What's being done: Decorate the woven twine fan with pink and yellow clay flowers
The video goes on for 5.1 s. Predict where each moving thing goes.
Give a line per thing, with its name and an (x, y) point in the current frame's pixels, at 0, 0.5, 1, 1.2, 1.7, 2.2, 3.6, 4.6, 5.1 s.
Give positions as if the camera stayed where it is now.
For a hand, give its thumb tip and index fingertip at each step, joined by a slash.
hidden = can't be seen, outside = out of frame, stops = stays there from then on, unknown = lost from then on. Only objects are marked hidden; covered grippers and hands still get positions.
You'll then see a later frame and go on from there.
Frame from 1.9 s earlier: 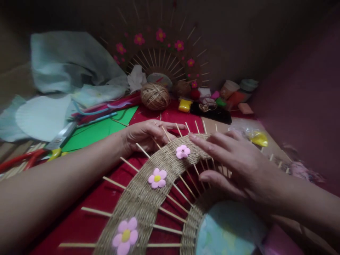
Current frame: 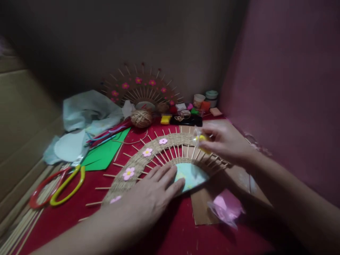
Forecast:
yellow clay in plastic wrapper: (201, 138) (187, 157) (189, 160) (189, 162) (191, 164) (196, 153) (209, 154) stops
small yellow clay ball: hidden hidden hidden hidden hidden (173, 148) (174, 150) (186, 161) (173, 146)
left hand: (165, 198)/(184, 181) (179, 157)/(180, 158) (180, 161)/(180, 163) (181, 164)/(180, 168) (184, 167)/(185, 172) (174, 146)/(170, 149) (176, 153)/(174, 151) (179, 170)/(187, 163) (176, 149)/(179, 142)
right hand: (200, 141)/(201, 142) (185, 161)/(181, 158) (186, 164)/(176, 152) (186, 167)/(175, 149) (188, 169)/(175, 158) (197, 156)/(189, 150) (202, 154)/(191, 138) (191, 158)/(192, 170) (196, 151)/(194, 151)

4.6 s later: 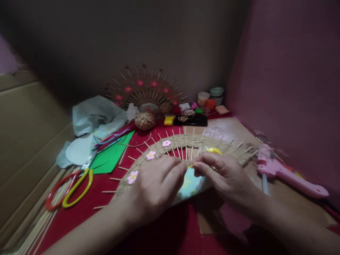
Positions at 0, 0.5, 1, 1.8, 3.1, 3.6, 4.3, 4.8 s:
small yellow clay ball: (190, 166) (175, 150) (170, 154) (162, 139) (156, 131) (167, 137) hidden hidden
small yellow clay scrap: hidden (201, 154) (200, 154) (211, 143) stops
left hand: (181, 176)/(190, 168) (178, 153)/(182, 146) (172, 148)/(176, 154) (161, 138)/(161, 137) (158, 133)/(157, 131) (169, 137)/(169, 137) (168, 141)/(166, 145) (170, 145)/(166, 147)
right hand: (195, 163)/(196, 176) (200, 155)/(197, 155) (201, 156)/(199, 155) (211, 144)/(211, 143) (211, 142)/(208, 139) (210, 142)/(206, 141) (210, 143)/(205, 143) (210, 144)/(205, 144)

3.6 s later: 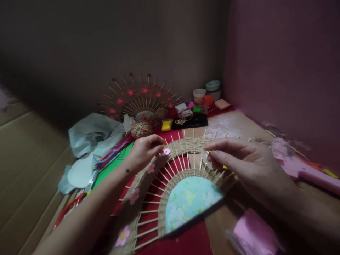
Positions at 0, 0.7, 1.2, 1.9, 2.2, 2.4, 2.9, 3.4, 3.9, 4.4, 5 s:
left hand: (165, 146)/(166, 147) (167, 149)/(166, 154) (169, 154)/(167, 156) (167, 155)/(166, 159) (168, 155)/(168, 157) (165, 154)/(166, 154) (167, 157)/(168, 157) (188, 165)/(192, 153) (193, 157)/(196, 156) (198, 161)/(200, 160) (198, 161)/(201, 161)
right hand: (209, 151)/(205, 150) (210, 153)/(203, 153) (210, 154)/(204, 154) (210, 154)/(203, 154) (210, 153)/(203, 153) (209, 153)/(203, 154) (209, 152)/(202, 150) (205, 155)/(198, 144) (216, 167)/(202, 146) (214, 161)/(213, 162) (210, 165)/(210, 166)

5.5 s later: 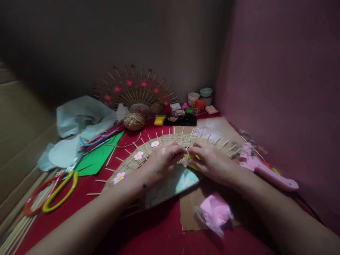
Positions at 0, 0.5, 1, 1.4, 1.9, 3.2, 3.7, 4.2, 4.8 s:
yellow clay in plastic wrapper: (192, 161) (191, 161) (191, 161) (189, 162) (189, 162) (216, 126) stops
pink clay in plastic wrapper: (215, 212) (215, 212) (215, 212) (215, 212) (215, 212) (215, 212) (215, 212) (216, 209) (186, 193)
left hand: (183, 155)/(188, 155) (180, 155)/(181, 157) (176, 154)/(179, 158) (176, 155)/(179, 158) (175, 156)/(177, 159) (129, 156)/(133, 154) (144, 173)/(148, 173) (150, 174)/(155, 172) (171, 200)/(170, 214)
right hand: (190, 159)/(190, 161) (188, 159)/(189, 163) (188, 156)/(188, 158) (187, 157)/(188, 162) (189, 157)/(187, 161) (211, 125)/(212, 121) (200, 166)/(190, 156) (215, 219)/(205, 205) (178, 206)/(184, 196)

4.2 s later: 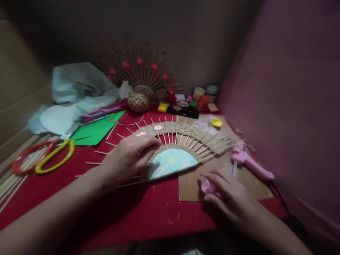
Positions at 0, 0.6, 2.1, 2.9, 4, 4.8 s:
pink clay in plastic wrapper: (209, 186) (187, 170) (187, 178) (199, 181) stops
small pink clay ball: hidden hidden hidden (164, 153) (155, 96) (175, 104)
left hand: (158, 149)/(161, 149) (176, 172)/(173, 183) (177, 178)/(173, 184) (166, 152)/(163, 157) (156, 94)/(154, 96) (176, 105)/(179, 106)
right hand: (208, 193)/(202, 182) (180, 178)/(185, 173) (185, 196)/(180, 182) (198, 187)/(199, 186) (189, 146)/(187, 149) (190, 145)/(187, 153)

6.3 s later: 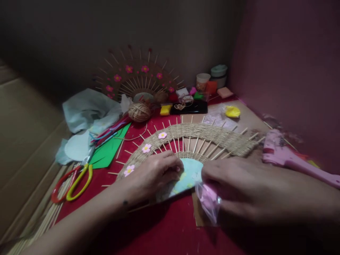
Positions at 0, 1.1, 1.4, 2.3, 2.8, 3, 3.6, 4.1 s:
pink clay in plastic wrapper: (209, 198) (204, 186) stops
small pink clay ball: (179, 169) hidden hidden hidden (176, 176) (176, 176) (176, 176) hidden
small pink clay piece: hidden hidden hidden (169, 177) (162, 155) (156, 159) (155, 151) hidden
left hand: (180, 174)/(183, 174) (189, 192)/(191, 191) (188, 191)/(184, 201) (174, 183)/(169, 181) (166, 158)/(163, 163) (164, 166)/(161, 163) (157, 152)/(155, 160) (177, 179)/(179, 183)
right hand: (218, 191)/(222, 192) (208, 189)/(207, 191) (208, 188)/(206, 192) (208, 189)/(206, 191) (208, 192)/(206, 193) (209, 192)/(206, 194) (209, 191)/(206, 193) (205, 191)/(202, 191)

